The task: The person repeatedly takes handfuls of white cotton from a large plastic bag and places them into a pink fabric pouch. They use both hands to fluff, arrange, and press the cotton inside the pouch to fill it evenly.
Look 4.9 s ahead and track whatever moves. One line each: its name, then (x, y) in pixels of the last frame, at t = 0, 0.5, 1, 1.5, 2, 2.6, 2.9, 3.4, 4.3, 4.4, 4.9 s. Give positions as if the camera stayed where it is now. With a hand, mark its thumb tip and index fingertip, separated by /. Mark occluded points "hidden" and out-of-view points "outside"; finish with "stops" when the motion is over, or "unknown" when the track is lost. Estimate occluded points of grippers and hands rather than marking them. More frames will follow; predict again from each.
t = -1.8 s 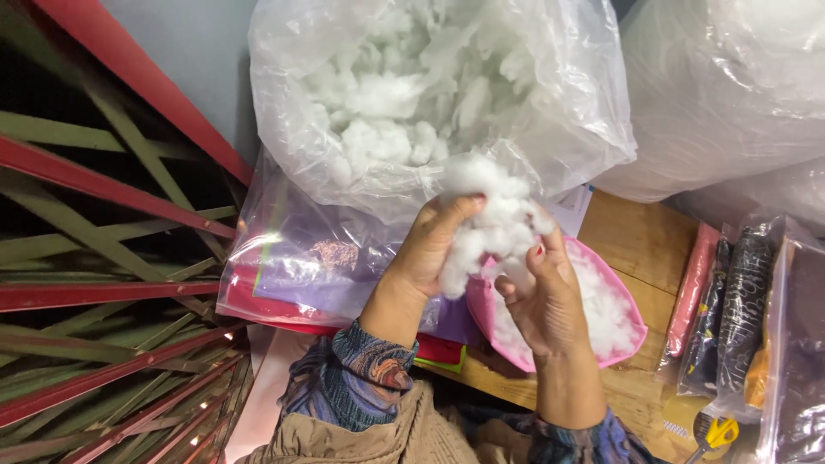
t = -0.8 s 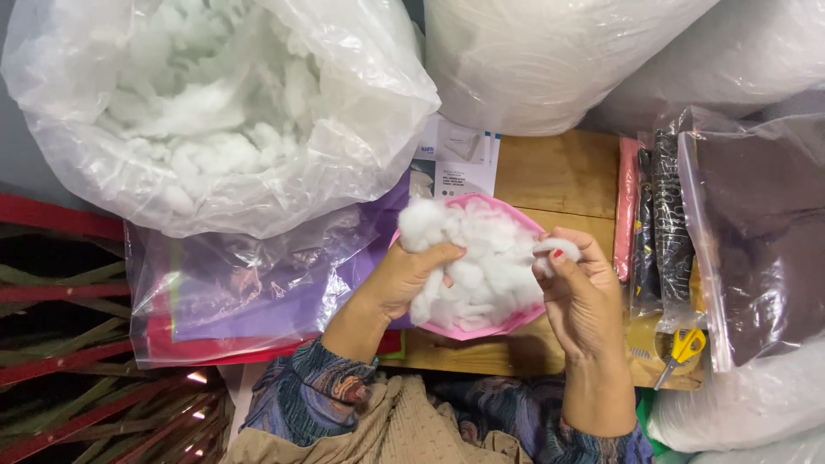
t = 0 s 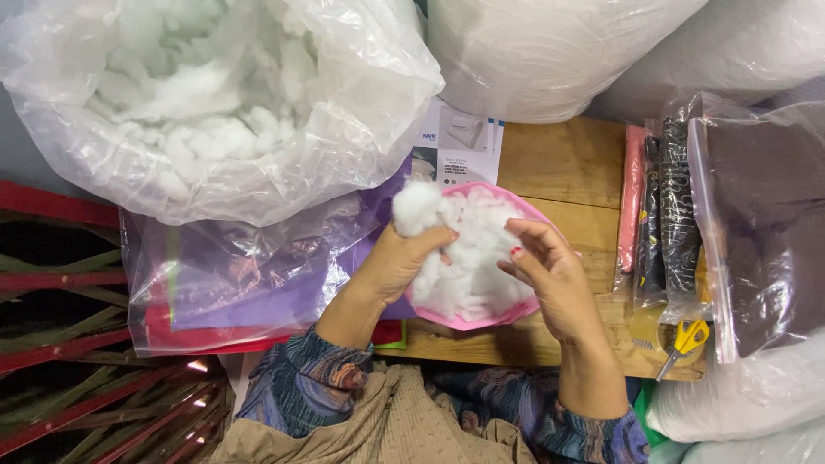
handful of white cotton: (420, 213) (461, 235) (444, 221) (448, 221) (447, 218) (456, 221) (444, 211) (421, 193) (444, 209) (453, 215) (458, 216)
left hand: (455, 234)/(452, 220) (474, 254)/(476, 233) (453, 239)/(450, 223) (459, 239)/(456, 218) (458, 238)/(455, 215) (471, 246)/(473, 216) (479, 232)/(475, 211) (455, 210)/(448, 197) (474, 225)/(471, 210) (479, 232)/(475, 216) (478, 239)/(479, 222)
right hand: (511, 251)/(513, 220) (482, 257)/(486, 228) (468, 278)/(466, 259) (502, 270)/(508, 241) (502, 276)/(509, 242) (503, 259)/(507, 223) (509, 250)/(506, 239) (508, 241)/(502, 236) (509, 231)/(498, 213) (513, 240)/(501, 207) (520, 246)/(520, 215)

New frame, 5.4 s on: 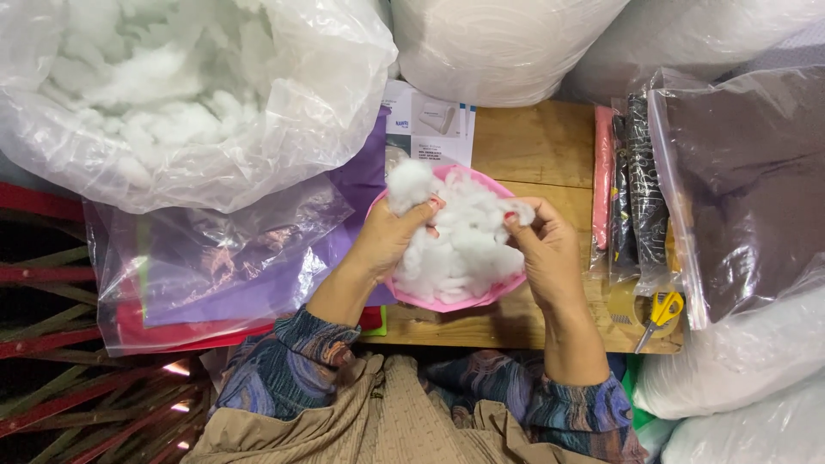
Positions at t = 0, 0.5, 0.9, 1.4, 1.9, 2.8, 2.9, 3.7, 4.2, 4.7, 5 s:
handful of white cotton: (411, 187) (398, 179) (442, 214) (443, 209) (458, 219) (438, 204) (437, 201) (415, 180) (400, 177) (443, 235) (430, 216)
left hand: (438, 201)/(434, 197) (428, 197)/(425, 194) (460, 239)/(456, 216) (458, 235)/(457, 218) (471, 244)/(471, 230) (433, 231)/(446, 204) (436, 230)/(447, 201) (436, 209)/(435, 193) (425, 208)/(423, 192) (446, 261)/(450, 245) (437, 252)/(443, 230)
right hand: (507, 216)/(507, 206) (520, 213)/(522, 200) (481, 239)/(480, 226) (543, 229)/(543, 213) (516, 248)/(509, 243) (476, 245)/(469, 237) (480, 230)/(472, 220) (505, 190)/(505, 193) (565, 174)/(569, 175) (457, 273)/(456, 260) (452, 293)/(445, 280)

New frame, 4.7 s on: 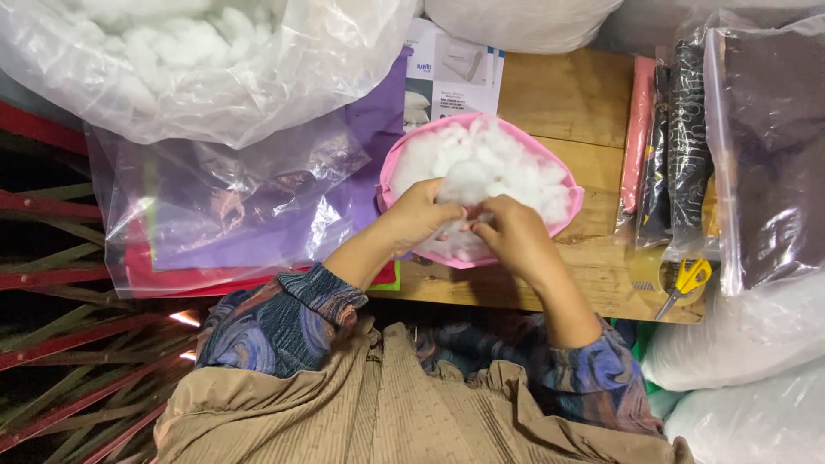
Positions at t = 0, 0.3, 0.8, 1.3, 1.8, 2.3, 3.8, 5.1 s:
handful of white cotton: (464, 187) (453, 164) (462, 137) (464, 125) (460, 131) (458, 150) (462, 162) (481, 144)
left hand: (467, 214)/(471, 197) (459, 202)/(465, 180) (463, 160)/(470, 148) (462, 146)/(470, 138) (475, 151)/(472, 135) (445, 145)/(440, 122) (434, 166)/(438, 137) (440, 155)/(433, 126)
right hand: (476, 229)/(475, 215) (467, 251)/(461, 238) (497, 225)/(497, 202) (500, 178)/(497, 166) (478, 171)/(480, 155) (524, 163)/(518, 144) (498, 180)/(492, 150) (581, 125)/(584, 124)

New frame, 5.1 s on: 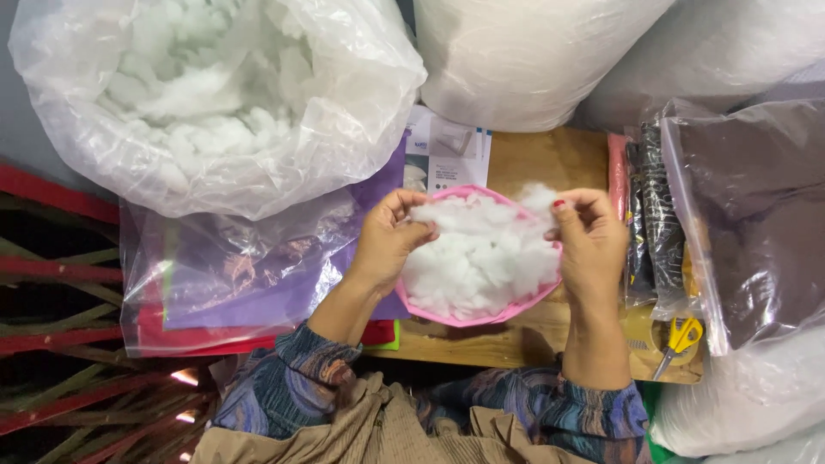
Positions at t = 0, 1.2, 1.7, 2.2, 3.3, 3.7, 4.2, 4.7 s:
handful of white cotton: (470, 217) (471, 243) (460, 247) (460, 247) hidden hidden hidden hidden
handful of white cotton: hidden hidden hidden hidden (253, 125) (243, 94) (275, 145) (273, 219)
left hand: (433, 227)/(427, 201) (439, 250)/(438, 240) (449, 296)/(445, 250) (454, 267)/(455, 235) (197, 121)/(201, 115) (174, 108)/(186, 93) (268, 140)/(258, 125) (263, 188)/(285, 173)
right hand: (558, 201)/(561, 200) (518, 235)/(517, 220) (462, 274)/(474, 235) (472, 250)/(472, 220) (267, 145)/(250, 118) (243, 96)/(249, 78) (283, 151)/(271, 101) (261, 123)/(242, 145)

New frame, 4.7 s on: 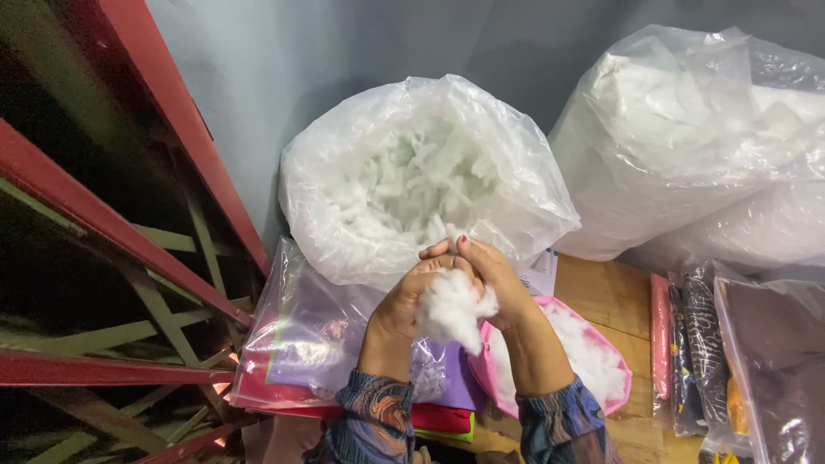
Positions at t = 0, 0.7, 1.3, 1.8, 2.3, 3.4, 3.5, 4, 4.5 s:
handful of white cotton: (454, 307) (528, 331) (564, 352) (570, 357) (559, 369) (565, 358) (563, 368) (570, 358) (557, 360)
left hand: (461, 284)/(478, 275) (527, 308)/(539, 315) (555, 330)/(557, 328) (561, 339)/(547, 346) (544, 347)/(527, 346) (558, 355)/(554, 336) (552, 343)/(548, 334) (565, 365)/(556, 332) (554, 338)/(546, 331)
right hand: (458, 233)/(429, 243) (586, 333)/(580, 311) (635, 343)/(631, 328) (602, 338)/(602, 332) (620, 327)/(616, 321) (585, 371)/(594, 343) (561, 384)/(577, 345) (607, 355)/(609, 351) (571, 352)/(576, 349)

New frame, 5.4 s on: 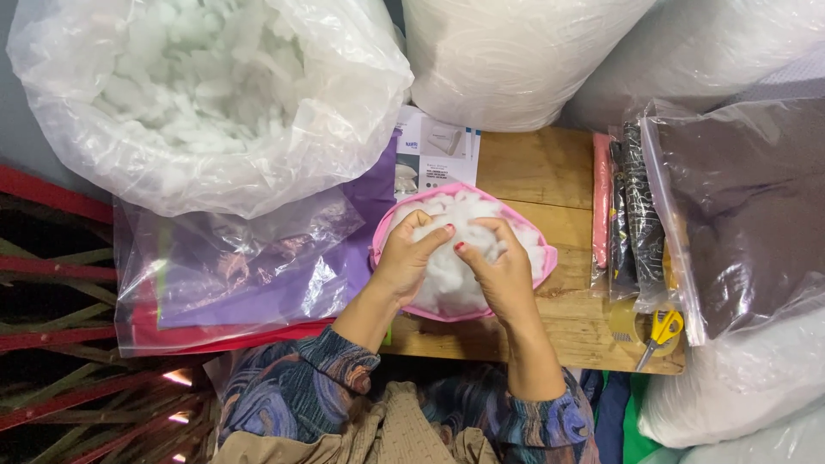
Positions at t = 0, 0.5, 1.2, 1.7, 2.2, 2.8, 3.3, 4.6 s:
left hand: (450, 225)/(432, 228) (416, 216)/(397, 219) (416, 225)/(409, 190) (393, 222)/(387, 186) (461, 233)/(453, 227) (468, 256)/(467, 237) (452, 246)/(453, 236) (430, 264)/(437, 252)
right hand: (457, 241)/(473, 221) (529, 223)/(534, 220) (457, 268)/(453, 247) (548, 226)/(550, 228) (491, 251)/(484, 231) (469, 248)/(470, 242) (509, 231)/(513, 230) (475, 245)/(496, 220)

